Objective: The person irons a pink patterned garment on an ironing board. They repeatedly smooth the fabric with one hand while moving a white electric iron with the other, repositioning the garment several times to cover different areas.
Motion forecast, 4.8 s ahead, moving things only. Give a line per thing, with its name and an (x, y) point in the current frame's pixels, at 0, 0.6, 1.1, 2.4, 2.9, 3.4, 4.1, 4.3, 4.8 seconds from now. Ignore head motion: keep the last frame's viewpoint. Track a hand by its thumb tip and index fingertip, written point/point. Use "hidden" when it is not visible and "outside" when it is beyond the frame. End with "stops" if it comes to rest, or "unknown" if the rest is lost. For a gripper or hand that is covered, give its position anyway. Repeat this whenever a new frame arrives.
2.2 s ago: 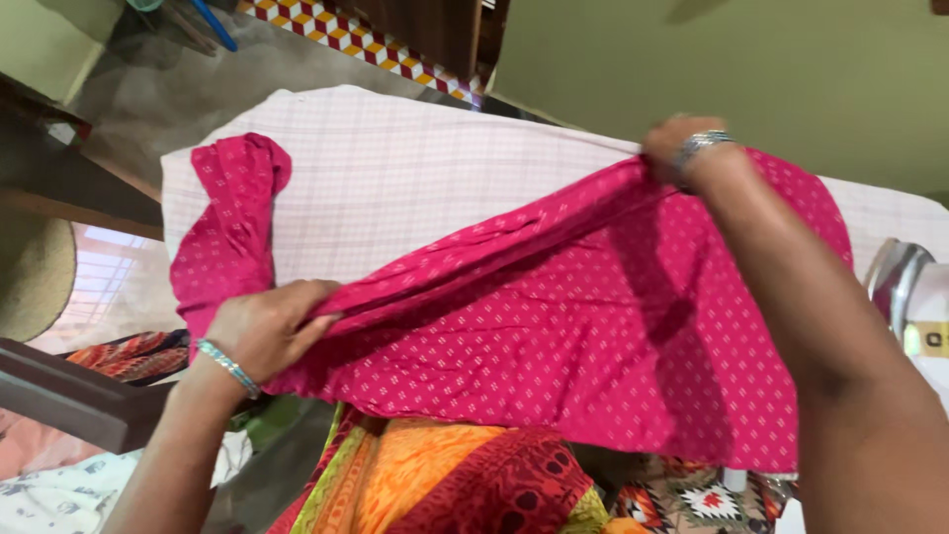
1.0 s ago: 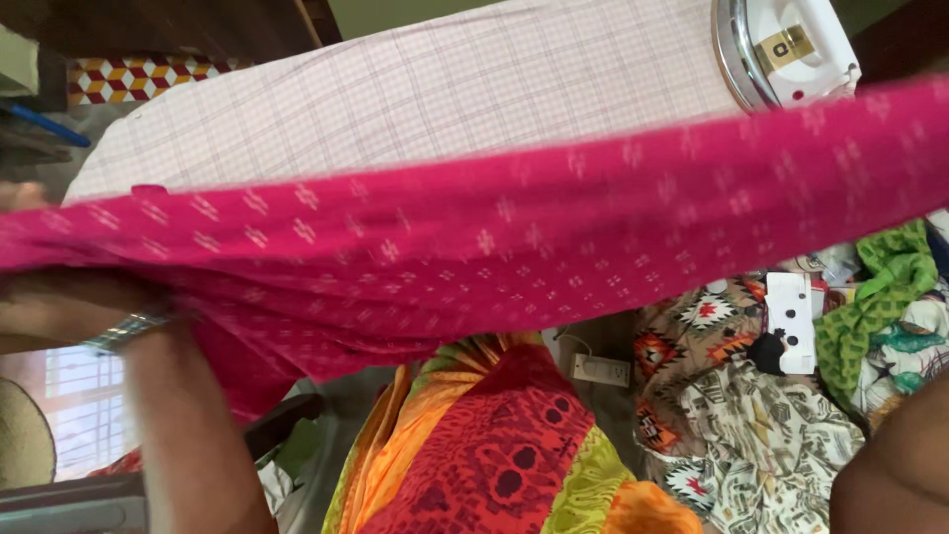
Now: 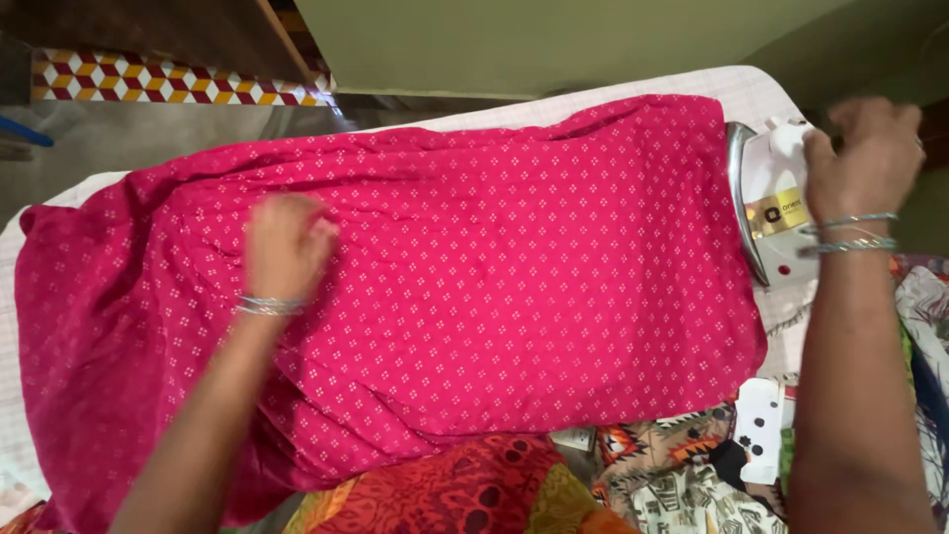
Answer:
pink patterned garment: (400, 297) (400, 297) (400, 297) (492, 139) (480, 119) (445, 227) (445, 227) (434, 229) (461, 242)
white electric iron: (776, 205) (833, 259) (779, 357) (757, 220) (706, 191) (715, 98) (656, 227) (660, 184) (647, 90)
left hand: (324, 229)/(317, 214) (498, 411)/(512, 361) (531, 370)/(537, 340) (695, 53)/(692, 26) (707, 14)/outside (459, 149)/(456, 136) (497, 333)/(502, 296) (499, 332)/(511, 314) (524, 367)/(543, 345)
right hand: (810, 149)/(835, 133) (821, 223)/(838, 235) (760, 325)/(786, 310) (738, 257)/(759, 245) (679, 233)/(700, 210) (712, 97)/(747, 86) (663, 225)/(692, 207) (663, 173)/(696, 160) (644, 66)/(666, 43)

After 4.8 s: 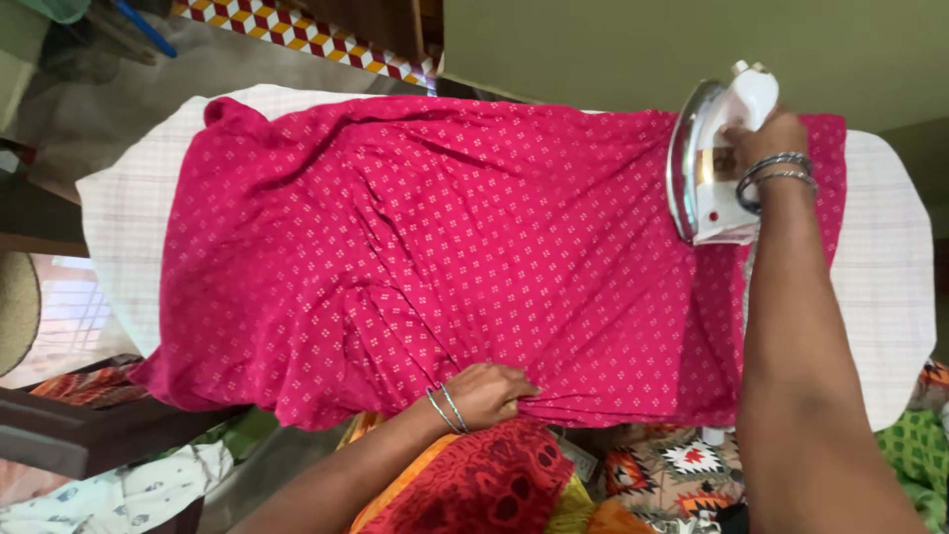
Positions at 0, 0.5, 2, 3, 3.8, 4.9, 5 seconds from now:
pink patterned garment: (482, 260) (464, 258) (425, 226) (430, 248) stops
white electric iron: (721, 160) (538, 273) (515, 166) (456, 173) (668, 330) (529, 205) (529, 205)
left hand: (509, 406)/(536, 389) (515, 408)/(539, 399) (246, 78)/(235, 74) (346, 207)/(338, 164) (379, 272)/(371, 226) (509, 258)/(507, 233) (516, 247)/(516, 224)
right hand: (725, 133)/(755, 114) (535, 265)/(560, 243) (528, 149)/(543, 147) (464, 149)/(498, 145) (681, 314)/(710, 314) (642, 224)/(659, 217) (705, 270)/(748, 265)

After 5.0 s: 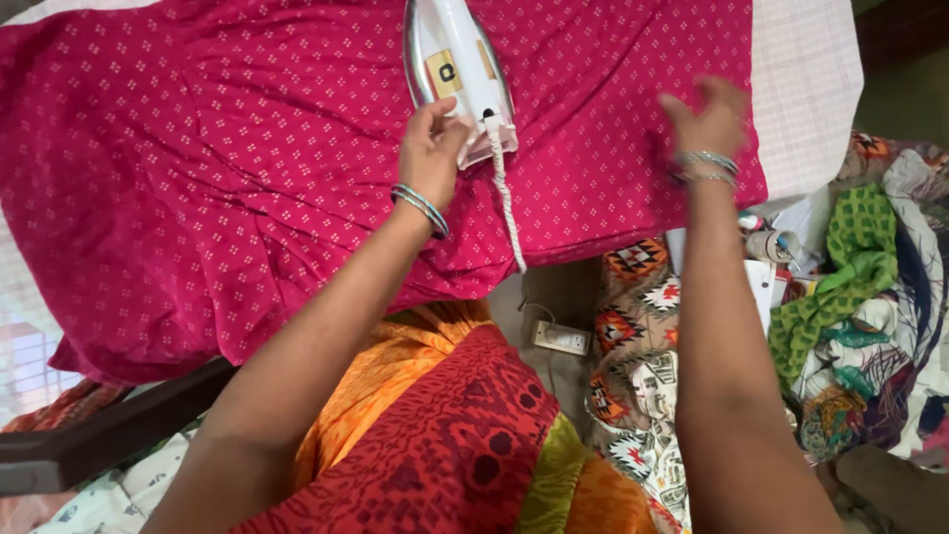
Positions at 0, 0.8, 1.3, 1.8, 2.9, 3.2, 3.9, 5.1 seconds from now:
pink patterned garment: (363, 148) (404, 183) (385, 162) (386, 154) (413, 140) (409, 139) (462, 148) (467, 145)
white electric iron: (458, 71) (448, 93) (442, 85) (453, 76) (311, 244) (444, 193) (389, 173) (621, 188)
left hand: (460, 126)/(453, 102) (472, 95)/(466, 88) (347, 245)/(338, 228) (301, 323)/(290, 309) (146, 132)/(64, 106) (136, 149)/(117, 140) (164, 144)/(143, 132) (94, 133)/(101, 141)
right hand: (659, 96)/(701, 77) (798, 197)/(813, 185) (599, 110)/(607, 101) (453, 34)/(461, 41) (320, 231)/(357, 212) (452, 171)/(496, 169) (390, 153)/(423, 144) (634, 165)/(658, 170)

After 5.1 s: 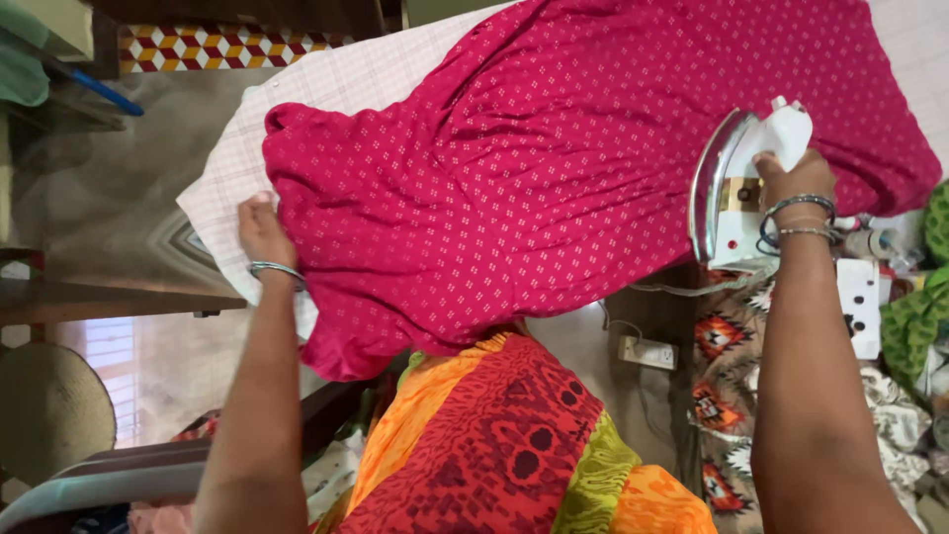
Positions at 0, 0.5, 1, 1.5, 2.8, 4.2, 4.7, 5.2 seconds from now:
pink patterned garment: (571, 163) (544, 185) (528, 192) (492, 238) stops
white electric iron: (744, 185) (532, 155) (460, 123) (651, 10) (455, 239) (638, 261) (515, 240) (406, 159)
left hand: (264, 199)/(265, 205) (253, 179)/(242, 162) (134, 205)/(113, 190) (429, 171)/(423, 152) (323, 90)/(321, 78) (449, 324)/(423, 271) (416, 296)/(383, 253) (370, 293)/(324, 262)
right hand: (756, 160)/(782, 162) (524, 147)/(543, 119) (456, 104)/(474, 77) outside (445, 257)/(469, 224) (650, 239)/(687, 233) (521, 229)/(547, 194) (405, 132)/(427, 112)

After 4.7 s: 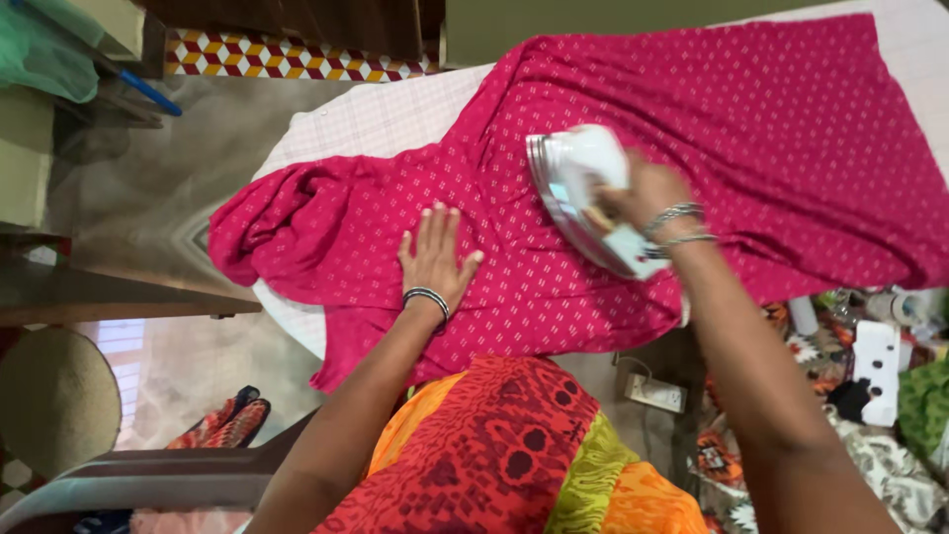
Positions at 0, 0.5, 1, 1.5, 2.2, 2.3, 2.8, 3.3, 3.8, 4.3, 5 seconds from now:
white electric iron: (590, 200) (487, 116) (716, 74) (647, 196) (677, 229) (709, 217) (872, 153) (840, 113) (857, 48) (921, 134) (894, 210)
left hand: (479, 253)/(451, 207) (433, 246)/(393, 210) (418, 245)/(379, 212) (410, 245)/(374, 212) (415, 231)/(386, 197) (417, 230)/(388, 196) (534, 220)/(510, 173) (684, 197)/(680, 144) (672, 194)/(668, 145) (656, 195)/(651, 148) (592, 280)/(574, 232)
right hand: (595, 191)/(622, 160) (488, 89)/(509, 74) (728, 45)/(752, 26) (651, 193)/(674, 159) (693, 219)/(721, 205) (730, 202)/(760, 192) (901, 135)/(941, 119) (857, 109)/(872, 79) (883, 24)/outside outside (917, 198)/(930, 182)

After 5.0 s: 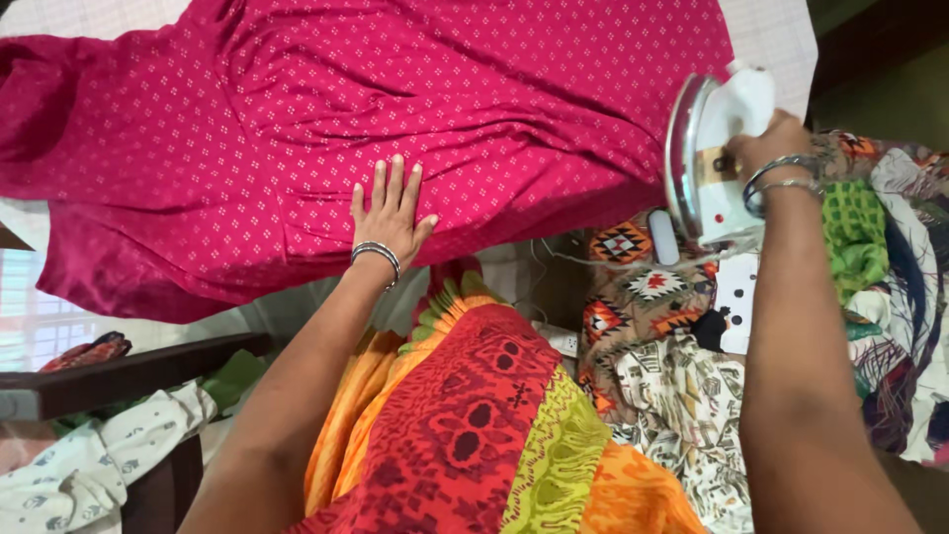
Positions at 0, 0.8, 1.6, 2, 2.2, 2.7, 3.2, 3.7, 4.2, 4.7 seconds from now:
pink patterned garment: (363, 126) (363, 126) (363, 126) (363, 126) (363, 126) (363, 126) (363, 126) (363, 126) (363, 126) (260, 117)
white electric iron: (718, 159) (532, 238) (655, 24) outside (479, 13) (484, 140) (572, 191) (423, 103) (196, 117) (128, 63)
left hand: (435, 217)/(415, 165) (436, 246)/(415, 188) (456, 206)/(430, 148) (463, 215)/(435, 145) (459, 219)/(432, 149) (418, 195)/(370, 145) (412, 197)/(379, 147) (273, 219)/(212, 198) (155, 214)/(102, 205) outside
right hand: (734, 146)/(747, 132) (557, 244)/(568, 216) (662, 7)/outside outside (487, 3)/outside (486, 130)/(488, 108) (580, 178)/(583, 160) (421, 92)/(419, 65) (175, 101)/(183, 71) (116, 35)/(116, 5)

